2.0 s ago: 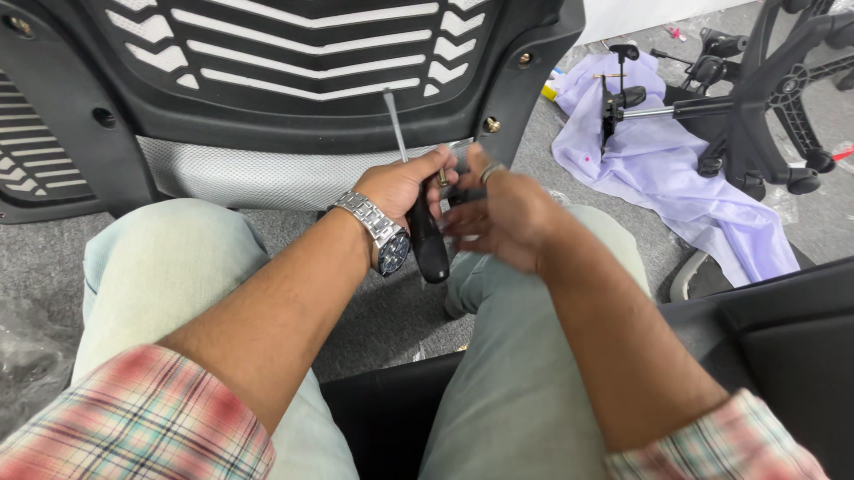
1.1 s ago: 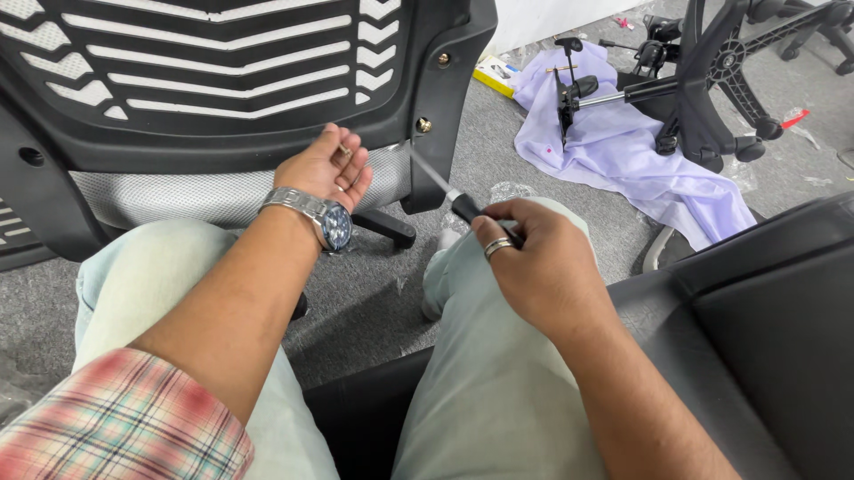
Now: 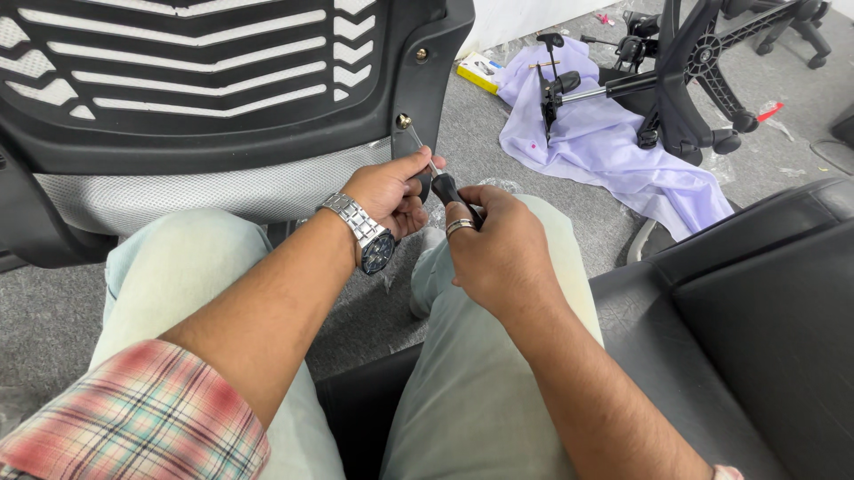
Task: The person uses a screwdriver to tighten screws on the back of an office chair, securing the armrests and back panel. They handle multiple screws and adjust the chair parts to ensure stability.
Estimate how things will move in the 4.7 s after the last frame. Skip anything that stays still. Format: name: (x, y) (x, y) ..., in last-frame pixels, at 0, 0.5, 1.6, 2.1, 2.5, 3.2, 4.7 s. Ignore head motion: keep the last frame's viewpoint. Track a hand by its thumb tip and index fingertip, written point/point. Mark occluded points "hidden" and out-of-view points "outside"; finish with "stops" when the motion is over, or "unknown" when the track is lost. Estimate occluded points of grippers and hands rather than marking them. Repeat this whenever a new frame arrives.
black-handled screwdriver: (442, 184) (440, 181) (446, 182) (447, 181) (452, 175) (451, 180) (447, 155)
brass screw: (403, 121) (402, 121) (404, 127) (411, 125) (413, 121) (412, 121) (403, 101)
left hand: (424, 147)/(441, 166) (422, 144)/(436, 162) (428, 148)/(437, 166) (432, 147)/(442, 165) (434, 144)/(441, 161) (438, 145)/(443, 165) (419, 139)/(428, 153)
right hand: (450, 208)/(456, 202) (469, 193)/(451, 208) (478, 188)/(462, 207) (452, 196)/(457, 193) (481, 182)/(469, 200) (471, 191)/(457, 193) (468, 161)/(458, 173)

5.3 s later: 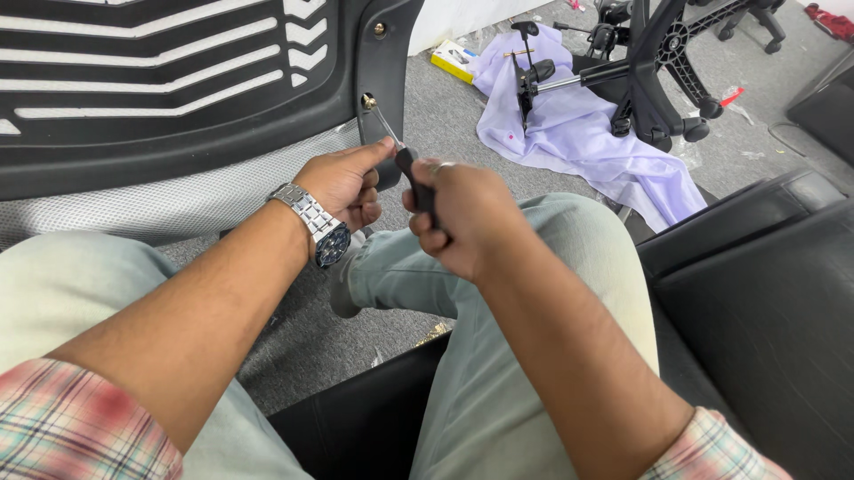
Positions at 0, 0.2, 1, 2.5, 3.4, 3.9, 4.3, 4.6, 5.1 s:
black-handled screwdriver: (406, 160) (409, 163) (400, 179) (392, 192) (389, 191) (390, 189) (394, 197) stops
brass screw: (368, 100) (366, 102) (360, 114) (358, 120) (358, 117) (353, 121) stops
left hand: (388, 138)/(395, 153) (391, 141)/(402, 156) (386, 149)/(395, 170) (384, 159)/(389, 179) (384, 156)/(389, 177) (379, 152)/(386, 175) (384, 164)/(389, 180) stops
right hand: (427, 167)/(418, 180) (434, 167)/(417, 181) (421, 184)/(406, 197) (394, 230)/(411, 202) (382, 218)/(403, 196) (418, 196)/(388, 202) (390, 225)/(407, 204) (397, 221)/(391, 212) (409, 218)/(404, 210)

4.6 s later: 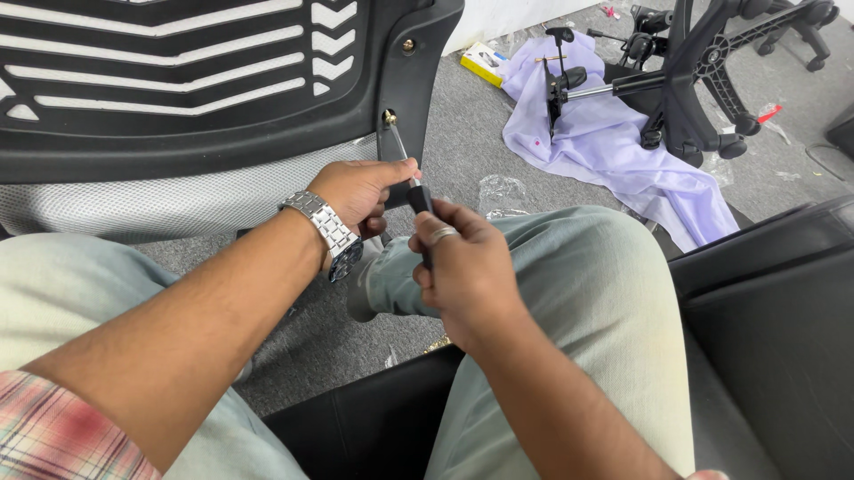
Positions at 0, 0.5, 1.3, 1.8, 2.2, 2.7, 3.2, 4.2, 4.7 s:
right hand: (424, 218)/(418, 207) (436, 214)/(430, 206) (449, 199)/(423, 200) (418, 224)/(440, 203) (443, 211)/(433, 211) (420, 223)/(450, 196) (447, 204)/(434, 222) (453, 207)/(436, 217) (417, 218)/(435, 198)

